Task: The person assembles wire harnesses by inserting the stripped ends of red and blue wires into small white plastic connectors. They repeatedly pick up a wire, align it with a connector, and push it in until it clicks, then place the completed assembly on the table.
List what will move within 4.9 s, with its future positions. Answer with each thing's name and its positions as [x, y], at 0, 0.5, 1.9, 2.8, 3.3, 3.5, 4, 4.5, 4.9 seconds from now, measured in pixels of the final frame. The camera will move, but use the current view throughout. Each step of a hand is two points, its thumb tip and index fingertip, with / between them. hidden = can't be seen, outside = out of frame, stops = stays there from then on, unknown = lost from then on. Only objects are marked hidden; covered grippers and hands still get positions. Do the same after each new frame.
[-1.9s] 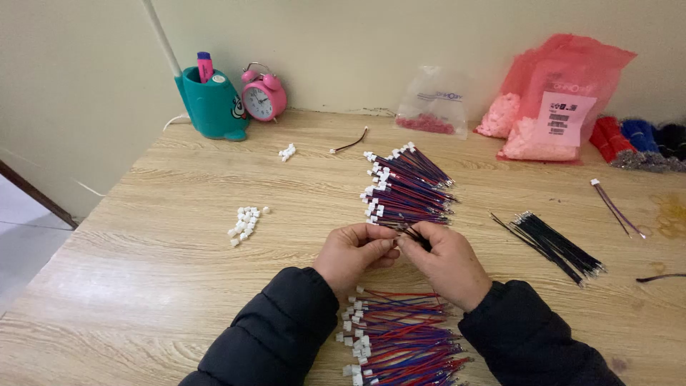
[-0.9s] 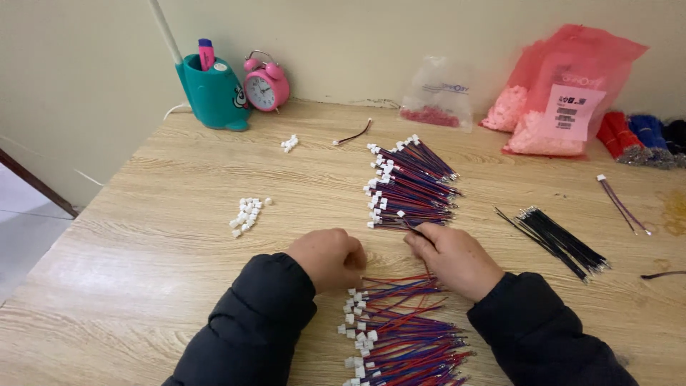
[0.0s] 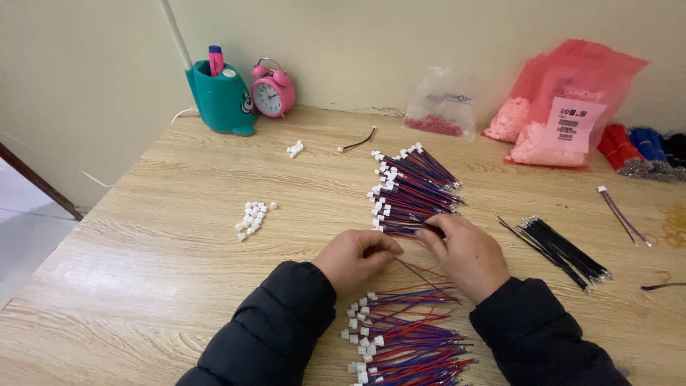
red and blue wire harness with white connector: [416, 272] [413, 265] [413, 256] [407, 251] [403, 244] stops
small bunch of black wires: [431, 228] [413, 241] [424, 238] stops
left hand: [391, 257]/[400, 252] [390, 238]/[390, 235] [385, 234]/[386, 220] [387, 232]/[391, 231] [385, 235]/[390, 222] [384, 234]/[389, 222] [385, 234]/[389, 224] [387, 234]/[392, 228] [392, 238]/[397, 232]
right hand: [422, 231]/[425, 225] [407, 242]/[403, 252] [405, 237]/[402, 234] [401, 238]/[398, 241] [409, 239]/[407, 240] stops

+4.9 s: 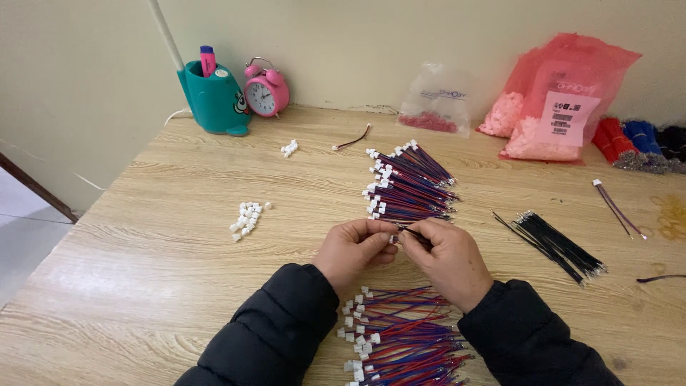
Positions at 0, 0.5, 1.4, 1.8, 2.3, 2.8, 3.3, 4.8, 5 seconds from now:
red and blue wire harness with white connector: [399, 244] [410, 235] hidden hidden hidden hidden hidden hidden hidden
red and blue wire harness with white connector: hidden [400, 288] [409, 271] [401, 257] [399, 248] stops
small bunch of black wires: [419, 238] [427, 209] [412, 237] [410, 247] [413, 240] stops
left hand: [388, 236]/[394, 230] [379, 231]/[383, 220] [378, 259]/[379, 250] [390, 243]/[389, 241] [386, 239]/[390, 237] [387, 239]/[389, 236] [381, 236]/[387, 229] [387, 237]/[391, 233] [390, 239]/[394, 234]
right hand: [403, 234]/[403, 239] [421, 210]/[414, 209] [405, 240]/[404, 243] [398, 247]/[393, 253] [401, 244]/[399, 244] stops

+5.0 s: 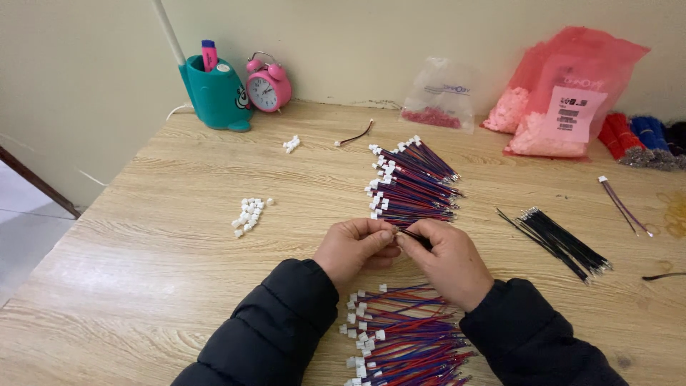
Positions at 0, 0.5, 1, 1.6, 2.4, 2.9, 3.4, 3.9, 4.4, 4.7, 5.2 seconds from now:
red and blue wire harness with white connector: [400, 243] [407, 247] [398, 243] [407, 241] [403, 229] hidden hidden hidden hidden hidden hidden
red and blue wire harness with white connector: hidden hidden hidden [416, 290] [439, 298] [422, 266] [417, 259] [414, 257] [406, 244] [403, 248] [400, 248]
small bunch of black wires: [418, 239] [415, 217] [407, 273] [413, 246] [437, 223] [419, 237] [423, 236] [426, 237] [423, 240] [419, 238] [395, 232]
left hand: [391, 235]/[395, 230] [374, 221]/[377, 217] [379, 280]/[382, 264] [390, 290]/[390, 280] [408, 285]/[417, 281] [392, 243]/[396, 233] [388, 238]/[391, 229] [385, 237]/[389, 230] [388, 239]/[391, 231] [392, 240]/[395, 232] [381, 239]/[381, 213]
right hand: [402, 238]/[400, 242] [415, 219]/[409, 219] [401, 285]/[403, 276] [420, 254]/[415, 250] [428, 231]/[432, 220] [407, 242]/[403, 239] [408, 241]/[406, 239] [407, 239]/[407, 238] [406, 240]/[409, 241] [404, 240]/[404, 240] [405, 230]/[397, 230]

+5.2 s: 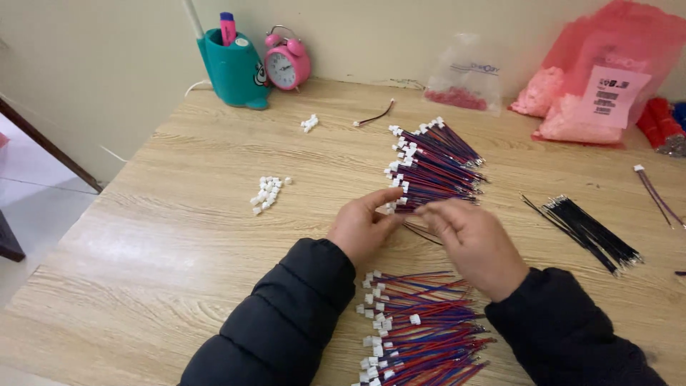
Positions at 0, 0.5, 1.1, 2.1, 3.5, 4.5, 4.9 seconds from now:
red and blue wire harness with white connector: [420, 231] [428, 218] [429, 223] hidden hidden hidden hidden
red and blue wire harness with white connector: [413, 276] [427, 279] [441, 265] [429, 226] [435, 231] [423, 222] [423, 225]
small bunch of black wires: [416, 214] [438, 215] [449, 226] [431, 212] [447, 221] [428, 215] [416, 231]
left hand: [399, 222]/[400, 195] [386, 276]/[385, 266] [393, 253]/[399, 241] [406, 211]/[409, 212] [412, 228]/[414, 218] [396, 226]/[399, 196] [377, 280]/[378, 265]
right hand: [427, 212]/[418, 212] [438, 220]/[434, 219] [447, 233]/[443, 227] [432, 216]/[433, 212] [433, 226]/[435, 227] [434, 218]/[421, 213] [419, 238]/[416, 240]

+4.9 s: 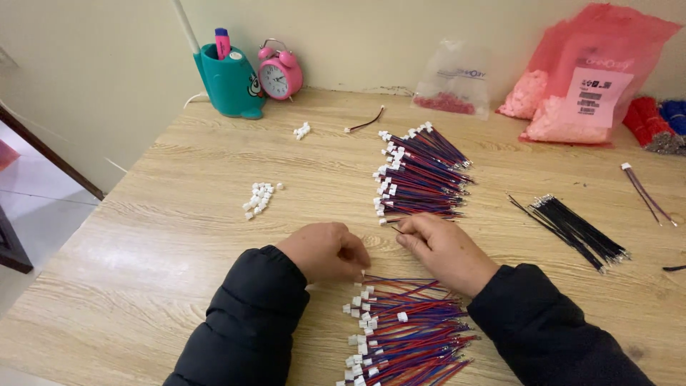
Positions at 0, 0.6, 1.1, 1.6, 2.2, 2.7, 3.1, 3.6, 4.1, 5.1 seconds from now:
red and blue wire harness with white connector: [400, 279] [411, 283] [405, 243] [404, 235] [402, 235] [403, 237] [404, 236] [404, 240] [408, 227] [417, 217]
left hand: [362, 278]/[364, 264] [379, 274]/[378, 267] [379, 241]/[385, 229] [385, 231]/[388, 219] [386, 232]/[388, 216] [389, 233]/[390, 218] [392, 233]/[390, 217] [393, 233]/[394, 219] [383, 219]/[378, 208] [386, 235]/[392, 219]
right hand: [401, 236]/[400, 239] [406, 232]/[399, 233] [410, 231]/[404, 226] [406, 230]/[405, 229] [405, 233]/[404, 235] [404, 233]/[404, 235] [406, 232]/[409, 234] [402, 235]/[404, 239] [429, 214]/[422, 207] [547, 212]/[557, 225]

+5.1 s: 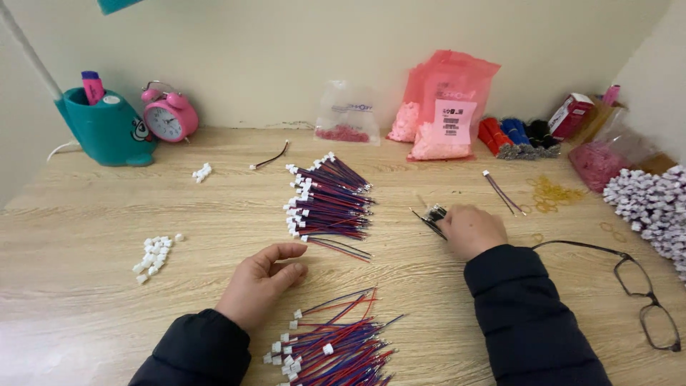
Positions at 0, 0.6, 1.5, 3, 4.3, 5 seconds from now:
red and blue wire harness with white connector: [334, 301] [334, 301] [334, 301] [329, 284] [325, 269] [326, 268]
thick bunch of black wires: [437, 213] [430, 196] [353, 249] [344, 260] stops
left hand: [302, 270]/[307, 252] [289, 254]/[294, 240] [308, 303]/[302, 286] [305, 298]/[302, 290] [312, 269]/[314, 250] [313, 270]/[313, 251]
right hand: [438, 221]/[448, 230] [433, 202]/[436, 205] [341, 254]/[336, 246] [330, 263]/[326, 259] [329, 267]/[328, 264] [333, 267]/[333, 268]

